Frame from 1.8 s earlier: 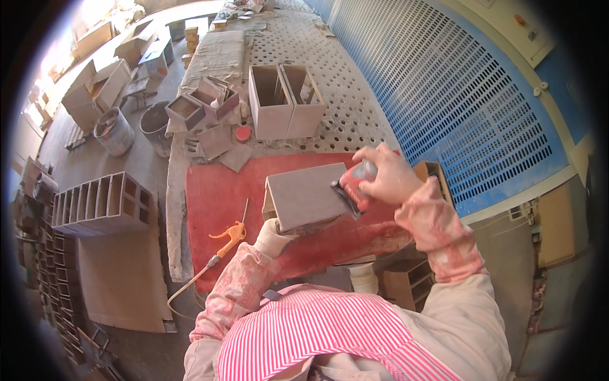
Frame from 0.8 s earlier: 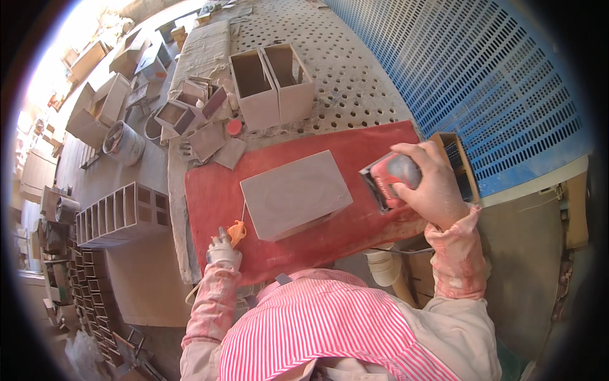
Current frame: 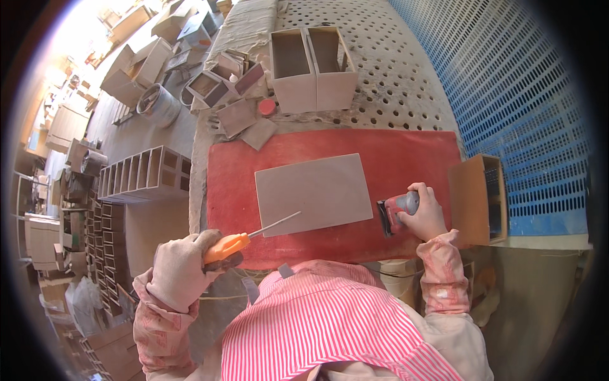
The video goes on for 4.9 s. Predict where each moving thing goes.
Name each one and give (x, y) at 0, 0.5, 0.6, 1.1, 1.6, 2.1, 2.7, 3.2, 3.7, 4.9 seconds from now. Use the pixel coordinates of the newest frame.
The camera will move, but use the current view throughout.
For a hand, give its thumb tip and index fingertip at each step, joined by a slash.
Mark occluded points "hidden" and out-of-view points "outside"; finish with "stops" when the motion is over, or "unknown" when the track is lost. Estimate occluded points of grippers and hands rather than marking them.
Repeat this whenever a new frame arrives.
red and gray electric sander: (398, 211) (402, 195) (404, 194) (412, 192) (402, 183) stops
orange air blow gun: (228, 247) (224, 191) (231, 193) (239, 189) stops
small white glue bottle: (233, 78) (233, 78) (233, 78) (233, 78) (233, 116) (234, 156) (246, 159) (246, 159) (241, 155) (260, 258)
left hand: (233, 264)/(217, 243) (227, 209)/(209, 192) (237, 209)/(218, 191) (228, 108)/(222, 102) (243, 77)/(246, 71) (243, 157)/(239, 143) (255, 167)/(248, 147) (255, 167)/(248, 147) (250, 159)/(241, 144) (268, 277)/(257, 238)
right hand: (402, 214)/(412, 190) (405, 201)/(414, 179) (407, 200)/(416, 179) (413, 204)/(426, 180) (419, 146)/(423, 107) (225, 88)/(227, 88) (224, 86)/(222, 89) (226, 92)/(228, 91) (226, 69)/(232, 69) (338, 163)/(338, 164)

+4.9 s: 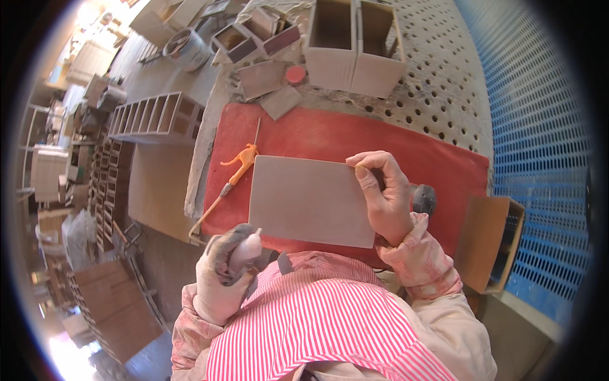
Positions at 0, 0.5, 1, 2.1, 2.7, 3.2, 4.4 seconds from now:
gray wooden box with a blemish: (310, 201) (308, 224) (305, 228) hidden (304, 226) (310, 195) (310, 195)
small white glue bottle: (245, 251) (273, 273) (277, 281) (277, 279) (276, 278) (303, 275) (305, 266)
left hand: (251, 270)/(247, 230) (280, 291)/(268, 258) (286, 295)/(268, 269) (286, 295)/(269, 262) (283, 289)/(267, 263) (304, 281)/(300, 255) (307, 279)/(297, 248)
right hand: (357, 168)/(357, 169) (357, 204)/(360, 201) (353, 217)/(357, 212) unknown

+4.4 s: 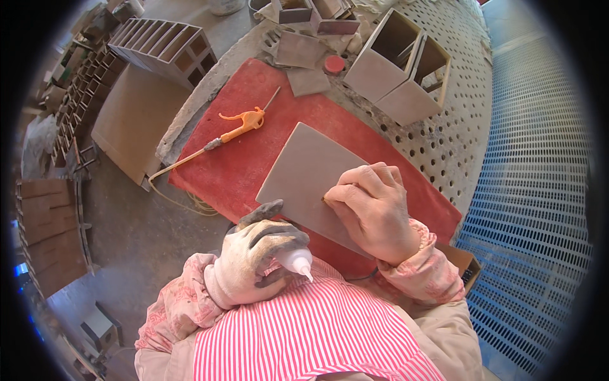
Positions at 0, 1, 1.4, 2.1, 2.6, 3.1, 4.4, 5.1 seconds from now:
gray wooden box with a blemish: (317, 186) (317, 186) (317, 186) (317, 186) (317, 186) (317, 186) (304, 216) (305, 218)
small white glue bottle: (296, 260) (307, 252) (313, 257) (272, 244) (309, 251) (318, 261) (269, 270) (272, 269)
left hand: (291, 274)/(300, 240) (303, 261)/(319, 232) (301, 269)/(321, 237) (276, 255)/(280, 225) (301, 264)/(318, 233) (303, 274)/(320, 243) (266, 289)/(262, 266) (275, 286)/(266, 269)
right hand: (335, 201)/(335, 199) (351, 187)/(358, 186) (352, 187)/(359, 186) (330, 202)/(330, 199) (347, 189)/(354, 188) (349, 189)/(354, 188) (344, 223)/(352, 223) (343, 224)/(352, 225)

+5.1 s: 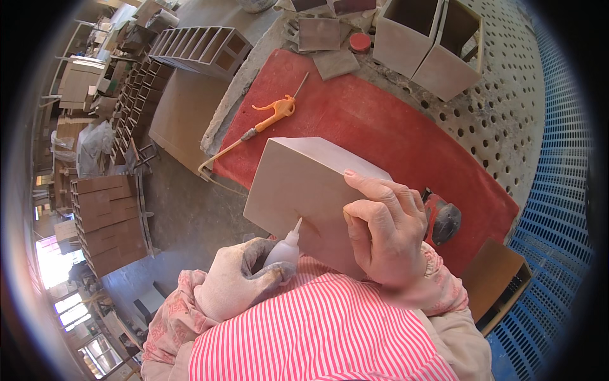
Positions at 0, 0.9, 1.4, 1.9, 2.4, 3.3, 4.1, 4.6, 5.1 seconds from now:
gray wooden box with a blemish: (316, 202) (316, 200) (331, 176) (336, 173) stops
small white glue bottle: (284, 252) (285, 251) (264, 235) (228, 120) (270, 98) hidden (263, 96) stops
gray sandpaper sheet: (336, 64) (336, 64) (336, 64) (336, 64) (336, 64) (305, 95) (255, 132) (332, 184) (333, 198)
left hand: (283, 269)/(280, 253) (285, 267)/(284, 252) (269, 251)/(267, 221) (236, 125)/(230, 114) (275, 101)/(273, 95) (298, 83)/(299, 75) (253, 143)/(255, 128) (296, 181)/(324, 166) (298, 194)/(321, 186)
right hand: (350, 210)/(356, 211) (354, 206)/(358, 208) (377, 161)/(380, 160) (389, 170)/(392, 168) (383, 177)/(386, 180) (383, 169)/(385, 175) (373, 155)/(378, 156) stops

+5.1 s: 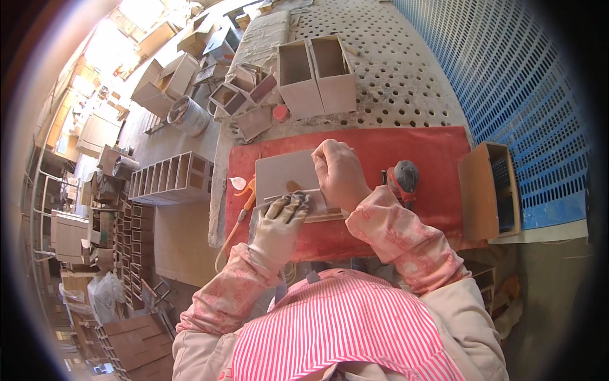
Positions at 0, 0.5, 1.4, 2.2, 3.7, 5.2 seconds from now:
gray wooden box with a blemish: (300, 183) (300, 183) (300, 183) (300, 183) (300, 183) (304, 206)
small white glue bottle: (239, 183) (239, 183) (239, 183) (239, 183) (239, 183) (288, 244)
gray sandpaper sheet: (310, 202) (307, 193) (298, 231) (309, 243) (252, 228) (252, 228)
left hand: (289, 215)/(299, 200) (293, 212)/(307, 197) (282, 242)/(292, 229) (300, 241)/(300, 233) (251, 198)/(228, 187) (297, 255)/(294, 251)
right hand: (315, 158)/(319, 157) (319, 157)/(322, 158) (306, 187)/(303, 186) (320, 169)/(321, 168) (321, 180)/(321, 179) (315, 202)/(318, 199)

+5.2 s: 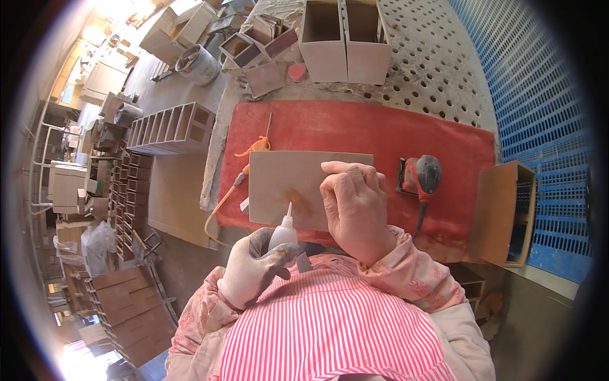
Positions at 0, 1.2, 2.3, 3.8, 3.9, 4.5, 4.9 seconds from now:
gray wooden box with a blemish: (309, 190) (310, 182) (315, 161) (315, 161) (315, 161) (315, 161) (324, 158)
small white glue bottle: (284, 238) (260, 221) (227, 102) (220, 97) stops
gray sandpaper sheet: (245, 204) (245, 204) (245, 204) (277, 200) (330, 196) (351, 163) (316, 161)
left hand: (292, 246)/(290, 238) (263, 224)/(265, 211) (238, 101)/(234, 103) (263, 215)/(259, 178) (319, 229)/(317, 182) (264, 156)/(261, 139) (282, 157)/(279, 139)
right hand: (324, 189)/(329, 188) (327, 177)/(330, 175) (353, 156)/(356, 157) (319, 223)/(311, 202) (329, 219)/(322, 191) (355, 191)/(341, 165) (324, 194)/(301, 168)

